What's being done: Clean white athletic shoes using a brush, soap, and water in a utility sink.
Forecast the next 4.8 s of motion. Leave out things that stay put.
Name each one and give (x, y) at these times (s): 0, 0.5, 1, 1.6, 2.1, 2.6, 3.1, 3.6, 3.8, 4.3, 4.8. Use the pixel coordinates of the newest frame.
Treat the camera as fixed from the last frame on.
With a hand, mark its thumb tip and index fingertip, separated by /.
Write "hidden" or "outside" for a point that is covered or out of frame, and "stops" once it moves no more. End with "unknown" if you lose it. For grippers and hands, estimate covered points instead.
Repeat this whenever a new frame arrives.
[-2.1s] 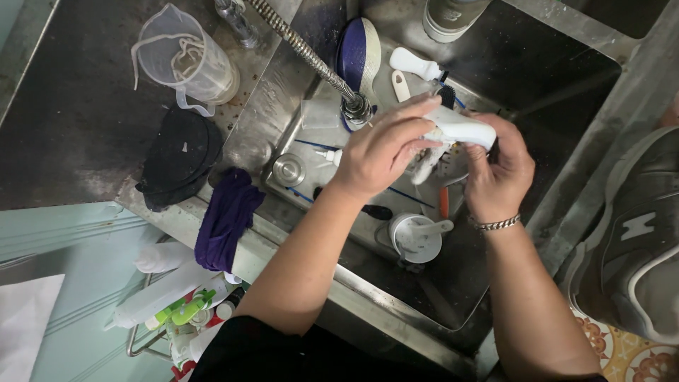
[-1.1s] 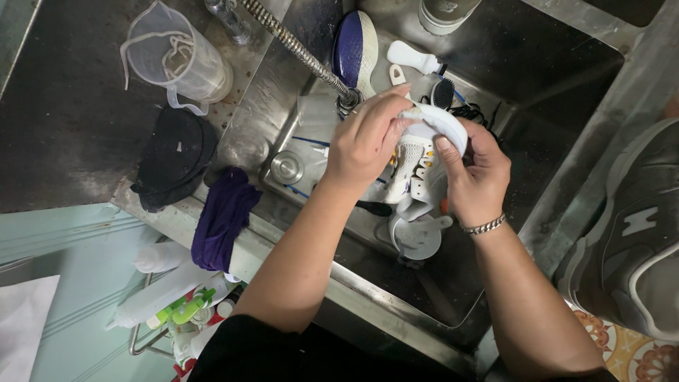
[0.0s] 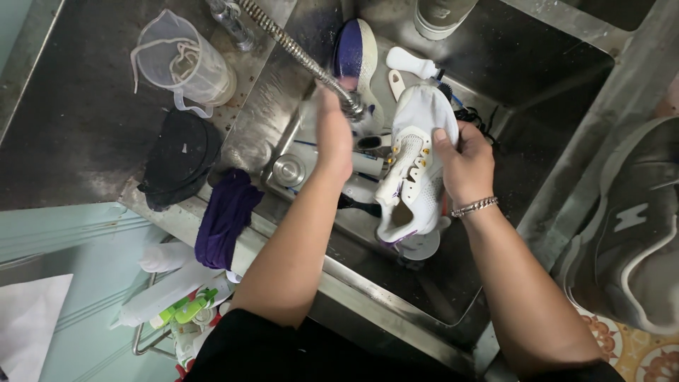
white athletic shoe: (418, 164) (420, 150) (417, 134) (429, 124) (436, 122) (445, 118) (455, 114) (462, 108) (460, 116) (495, 106) (472, 111)
flexible metal faucet sprayer: (310, 64) (341, 56) (340, 56) (343, 58) (347, 60) (344, 65) (342, 69) (333, 68) (327, 71) (306, 49) (306, 49)
left hand: (317, 83)/(322, 78) (392, 101)/(397, 77) (398, 103)/(398, 73) (397, 102)/(397, 73) (400, 108)/(402, 76) (398, 110)/(403, 80) (393, 106)/(401, 84) (388, 101)/(395, 82) (380, 103)/(359, 78) (411, 117)/(426, 124) (404, 126)/(433, 122)
right hand: (437, 131)/(441, 129) (444, 122)/(440, 121) (445, 115)/(440, 112) (462, 112)/(459, 105) (471, 111)/(464, 108) (485, 108)/(476, 109) (497, 107)/(485, 107) (500, 112)/(502, 104) (492, 120)/(507, 108) (524, 126)/(535, 117) (504, 122)/(502, 106)

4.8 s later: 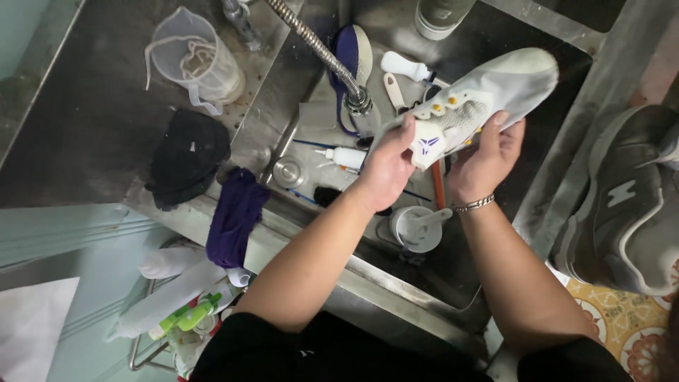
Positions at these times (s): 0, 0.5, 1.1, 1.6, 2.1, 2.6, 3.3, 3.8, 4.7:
white athletic shoe: (472, 106) (458, 80) (450, 71) (450, 86) (428, 118) (430, 115) (397, 122) (405, 133) (375, 154)
long blue paintbrush with orange bristles: (416, 195) hidden hidden (453, 206) (444, 201) (186, 43) (434, 169) (450, 208) (260, 58)
left hand: (411, 120)/(436, 117) (399, 122)/(418, 107) (411, 135)/(422, 104) (412, 122)/(425, 99) (404, 153)/(411, 124) (391, 173)/(394, 149) (381, 171)/(379, 137) (383, 177)/(384, 139) (377, 172)/(376, 139)
right hand: (502, 115)/(498, 101) (417, 138)/(416, 131) (390, 120)/(398, 98) (463, 204)/(458, 187) (535, 127)/(550, 124) (202, 56)/(200, 54) (494, 130)/(496, 131) (485, 172)/(493, 173) (300, 30)/(317, 27)

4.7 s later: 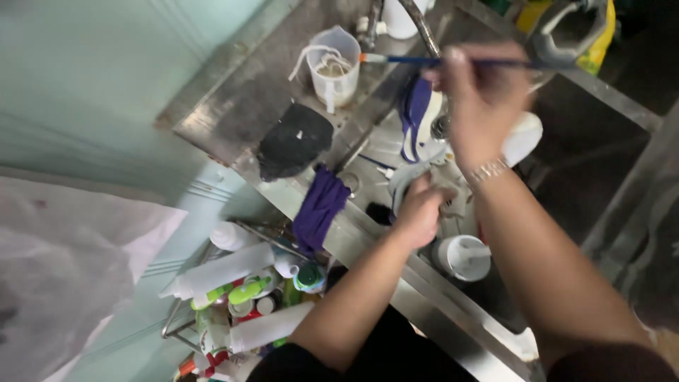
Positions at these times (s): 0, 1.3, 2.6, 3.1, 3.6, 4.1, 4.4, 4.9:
white athletic shoe: (451, 175) (469, 149) (445, 134) (449, 136) (444, 132) (456, 116) (450, 116) (441, 127)
long blue paintbrush with orange bristles: (451, 62) (556, 199) (553, 121) (545, 223) (489, 241) (384, 44) (366, 36) (562, 170)
left hand: (451, 190)/(454, 163) (447, 188)/(447, 157) (442, 187)/(439, 159) (440, 188)/(438, 157) (439, 186)/(439, 154) (434, 183)/(433, 152) (423, 180)/(424, 152) (431, 179)/(427, 152)
right hand: (456, 55)/(469, 56) (551, 190)/(562, 195) (552, 111)/(557, 112) (536, 214)/(548, 217) (485, 230)/(495, 239) (367, 44)/(376, 43) (347, 46)/(353, 42) (564, 157)/(575, 164)

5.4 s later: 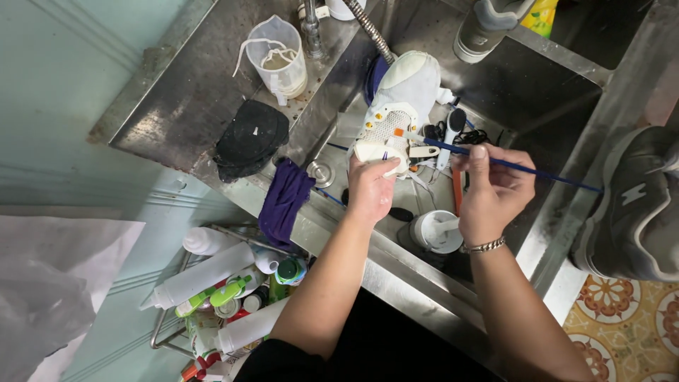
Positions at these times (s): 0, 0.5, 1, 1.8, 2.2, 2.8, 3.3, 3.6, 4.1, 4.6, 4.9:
white athletic shoe: (398, 111) (444, 151) (447, 94) (415, 81) stops
flexible metal faucet sprayer: (369, 30) (369, 30) (369, 30) (383, 60) (385, 61) (393, 90) (396, 103) (399, 104) (389, 39) stops
long blue paintbrush with orange bristles: (493, 160) (559, 181) (439, 190) (414, 192) (414, 192) (414, 192) (414, 192) (414, 192) hidden hidden hidden
gray shoelaces: hidden hidden hidden hidden hidden hidden (425, 273) (426, 271) (526, 193) (580, 133) (579, 136)
left hand: (395, 161)/(389, 133) (413, 183)/(419, 155) (425, 113)/(433, 107) (410, 120)/(391, 102) (413, 120)/(392, 104) (412, 118)/(390, 107) (411, 123)/(390, 111) (415, 124)/(396, 112) (484, 135)/(499, 150) (500, 165)/(511, 193) (488, 176)/(483, 182)
right hand: (477, 150)/(487, 152) (550, 165)/(560, 167) (457, 202)/(449, 190) (463, 186)/(476, 169) (458, 168)/(473, 162) (427, 235)/(429, 233) (404, 265)/(418, 256) (415, 260)/(427, 261) (522, 200)/(531, 204) (594, 109)/(596, 125) (634, 87)/(630, 116)

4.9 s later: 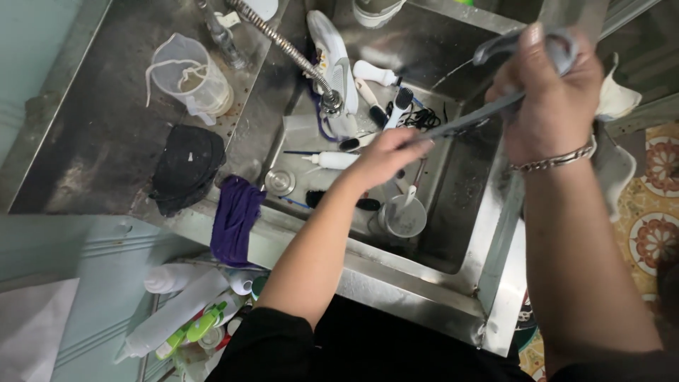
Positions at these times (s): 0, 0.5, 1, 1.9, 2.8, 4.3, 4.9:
gray shoelaces: (499, 90) (387, 142) (382, 126) (476, 56) (401, 122) (389, 131) (378, 124)
left hand: (429, 147)/(428, 153) (389, 105)/(391, 116) (359, 73)/(361, 83) (394, 112)/(393, 127) (378, 118)/(411, 102) (355, 111)/(416, 102) (361, 111)/(387, 99)
right hand: (532, 33)/(536, 62) (380, 166)/(386, 137) (396, 139)/(390, 153) outside (405, 115)/(396, 90) (347, 159)/(342, 117) (384, 115)/(382, 78)

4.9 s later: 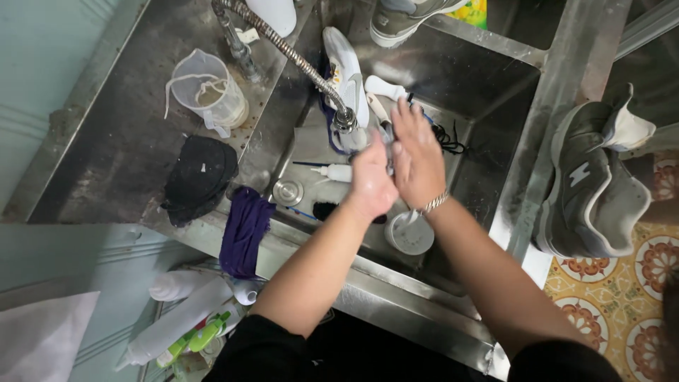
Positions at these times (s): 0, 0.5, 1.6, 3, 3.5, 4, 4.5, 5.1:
flexible metal faucet sprayer: (302, 66) (302, 66) (302, 66) (326, 84) (328, 86) (332, 93) (322, 99) (322, 99)
gray shoelaces: (388, 151) hidden hidden (411, 160) (383, 162) (388, 166) (381, 156) (378, 159)
left hand: (371, 135)/(398, 127) (355, 122)/(403, 109) (361, 126)/(405, 117) (373, 119)/(379, 112) (372, 122)/(379, 113) (367, 119)/(375, 115) (375, 126)/(391, 131) (376, 128)/(378, 131)
right hand: (396, 144)/(395, 108) (372, 178)/(368, 143) (385, 158)/(385, 118) (420, 141)/(408, 149) (388, 145)/(374, 140) (390, 139)/(381, 141) (418, 124)/(370, 129) (408, 238)/(407, 235)

